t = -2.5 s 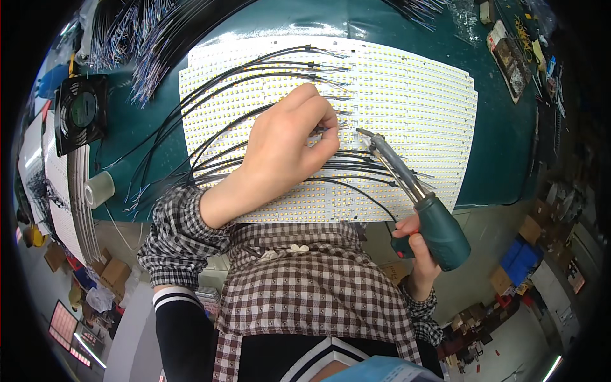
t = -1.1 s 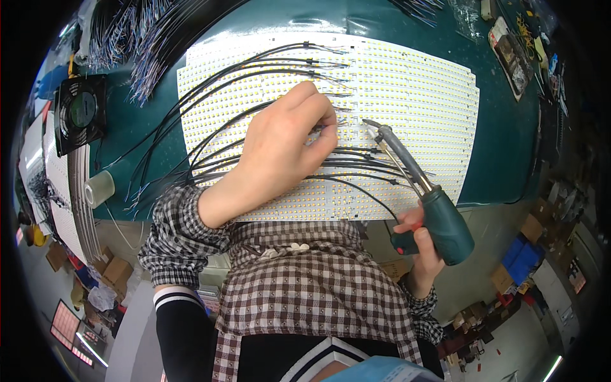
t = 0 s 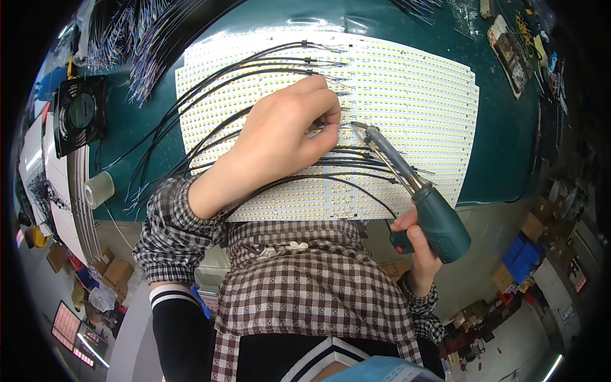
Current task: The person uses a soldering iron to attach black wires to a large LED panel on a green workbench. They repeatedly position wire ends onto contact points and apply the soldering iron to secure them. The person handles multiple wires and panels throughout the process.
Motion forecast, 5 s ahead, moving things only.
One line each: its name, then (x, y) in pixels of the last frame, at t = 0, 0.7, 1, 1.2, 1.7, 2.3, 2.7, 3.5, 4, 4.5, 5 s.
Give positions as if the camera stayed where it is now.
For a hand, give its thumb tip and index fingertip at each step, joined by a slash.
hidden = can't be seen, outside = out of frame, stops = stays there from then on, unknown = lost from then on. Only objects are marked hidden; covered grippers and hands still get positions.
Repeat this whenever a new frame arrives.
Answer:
green soldering gun: (424, 194) (432, 195) (440, 197) (456, 198) (491, 210) (509, 224) (507, 216) (489, 211) (472, 200) (451, 204) (435, 205)
black wire: (225, 138) (227, 137) (228, 136) (227, 136) (242, 113) stops
bunch of black wires: (323, 159) (323, 159) (323, 159) (323, 159) (321, 155) (292, 96) (257, 54) (246, 60) stops
black wire: (305, 176) (305, 176) (305, 176) (305, 176) (330, 167) (310, 123) (361, 118) (246, 136) (222, 167) (231, 153) (233, 147)
left hand: (327, 124)/(326, 121) (328, 125)/(327, 121) (330, 127)/(327, 122) (330, 131)/(327, 121) (290, 175)/(313, 146) (266, 112)/(280, 96) (326, 91)/(343, 79) (355, 117)/(355, 107) (327, 142)/(327, 136) (327, 132)/(325, 127) (329, 134)/(327, 129)
right hand: (405, 225)/(407, 218) (416, 230)/(415, 204) (424, 229)/(425, 198) (442, 229)/(441, 198) (477, 237)/(476, 204) (495, 247)/(496, 216) (494, 241)/(491, 208) (473, 239)/(473, 204) (459, 236)/(455, 201) (438, 238)/(435, 204) (421, 240)/(417, 213)

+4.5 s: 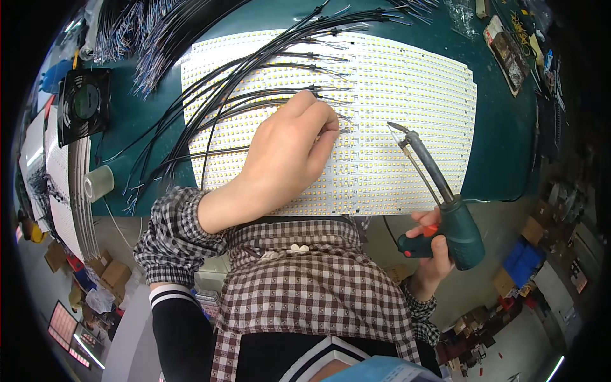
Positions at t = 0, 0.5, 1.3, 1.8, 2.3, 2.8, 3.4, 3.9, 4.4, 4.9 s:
green soldering gun: (452, 204) (435, 206) (420, 203) (429, 201) (430, 203) (423, 202) (427, 202) (451, 196) (460, 203) (472, 212)
black wire: (234, 150) (236, 144) (236, 144) (235, 144) (238, 142) (238, 142) (242, 136) (246, 131) stops
black wire: hidden hidden hidden hidden hidden hidden hidden hidden (296, 38) (285, 118)
right hand: (439, 238)/(435, 205) (422, 241)/(418, 215) (402, 233)/(408, 218) (413, 235)/(412, 217) (417, 236)/(413, 212) (404, 233)/(415, 211) (410, 234)/(411, 223) (440, 228)/(437, 198) (447, 232)/(445, 203) (459, 242)/(457, 210)

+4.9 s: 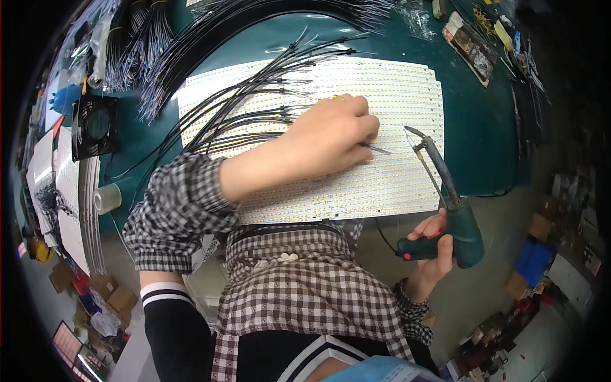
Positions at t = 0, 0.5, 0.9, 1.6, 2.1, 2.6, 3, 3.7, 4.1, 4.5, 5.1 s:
green soldering gun: (457, 206) (447, 203) (425, 209) (405, 211) (400, 210) (407, 209) (410, 207) (404, 210) (400, 209) (407, 208) (434, 199)
black wire: (267, 137) (213, 129) (222, 129) (223, 128) (223, 128) (223, 127) (224, 126) (223, 125) (223, 126) (223, 126) (234, 122)
left hand: (366, 148)/(367, 134) (297, 154)/(296, 149) (308, 157)/(305, 153) (308, 158)/(305, 154) unknown
right hand: (447, 237)/(442, 207) (437, 237)/(431, 204) (416, 241)/(412, 210) (388, 244)/(395, 225) (382, 240)/(393, 219) (394, 241)/(397, 213) (396, 240)/(397, 216) (387, 242)/(397, 220) (390, 239)/(387, 231) (396, 240)/(393, 225) (424, 230)/(419, 204)

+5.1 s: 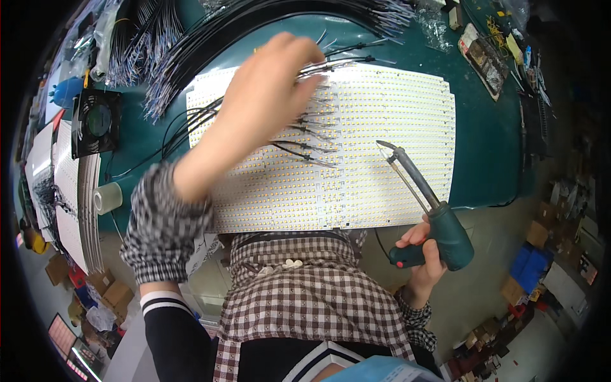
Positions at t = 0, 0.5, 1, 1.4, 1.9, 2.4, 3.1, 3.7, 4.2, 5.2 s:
green soldering gun: (439, 210) (449, 213) (450, 224) (429, 231) (415, 233) (415, 232) (411, 232) (413, 232) (405, 230) (417, 227)
black wire: (307, 65) (250, 90) (244, 139) (245, 138) stops
left hand: (318, 82)/(313, 63) (307, 22)/(302, 18) (317, 175)/(317, 171) (319, 177)/(317, 173) (320, 178)/(318, 173) (321, 179)/(316, 176) (320, 175)/(317, 170) (322, 175)/(319, 171) (321, 175)/(318, 170) (323, 181)/(320, 174)
right hand: (429, 241)/(425, 215) (439, 244)/(434, 214) (439, 254)/(433, 222) (418, 263)/(411, 236) (403, 263)/(402, 233) (401, 262)/(403, 233) (399, 261)/(396, 242) (401, 261)/(396, 243) (395, 257)/(391, 247) (403, 258)/(403, 232)

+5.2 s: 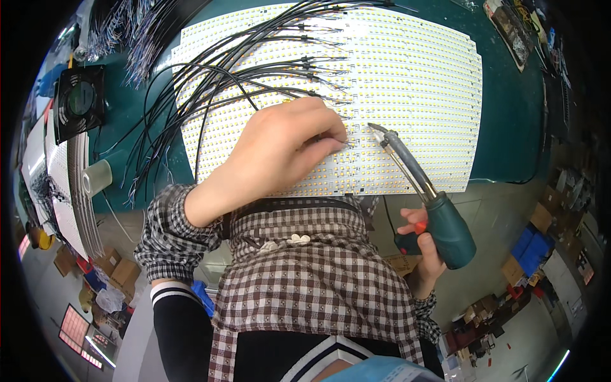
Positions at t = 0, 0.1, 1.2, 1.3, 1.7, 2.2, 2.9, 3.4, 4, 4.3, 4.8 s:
green soldering gun: (437, 202) (438, 201) (424, 201) (424, 201) (431, 203) (457, 196) (462, 203) (457, 208) (449, 213) (443, 215) (430, 215)
black wire: (241, 88) (240, 88) (241, 88) (241, 89) (242, 89) (247, 87) (256, 84) stops
black wire: hidden hidden hidden hidden hidden hidden (267, 13) (260, 113) (248, 98) (248, 95) (247, 93)
right hand: (421, 236)/(422, 205) (422, 236)/(424, 206) (408, 233)/(410, 218) (401, 235)/(413, 210) (418, 237)/(413, 213) (444, 229)/(441, 197) (448, 235)/(445, 202) (442, 242)/(440, 208) (435, 247)/(435, 208) (428, 248)/(426, 217) (410, 249)/(416, 225)

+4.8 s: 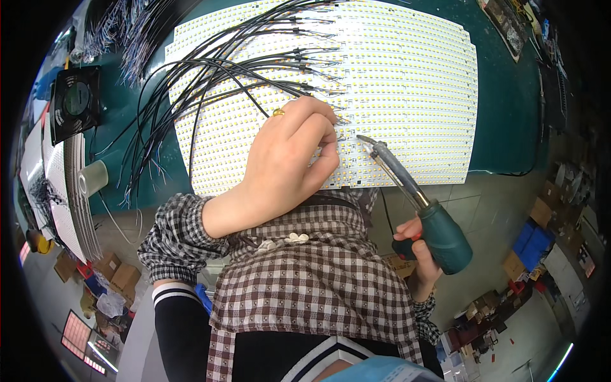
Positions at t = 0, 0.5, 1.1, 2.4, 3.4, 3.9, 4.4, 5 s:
green soldering gun: (430, 208) (420, 208) (427, 206) (438, 205) (421, 206) (428, 207) (443, 199) (473, 192)
black wire: (242, 87) (241, 86) (241, 87) (240, 85) (240, 86) (239, 85) (235, 90) (256, 104)
left hand: (328, 144)/(327, 139) (327, 143)/(327, 138) (327, 143)/(325, 138) (330, 139)/(328, 133) (331, 139)/(328, 134) (330, 138)/(327, 133) (329, 142)/(327, 134) outside
right hand: (410, 243)/(415, 219) (399, 239)/(410, 216) (414, 238)/(410, 216) (423, 238)/(421, 207) (401, 238)/(407, 220) (404, 239)/(414, 217) (430, 233)/(424, 205) (463, 223)/(456, 189)

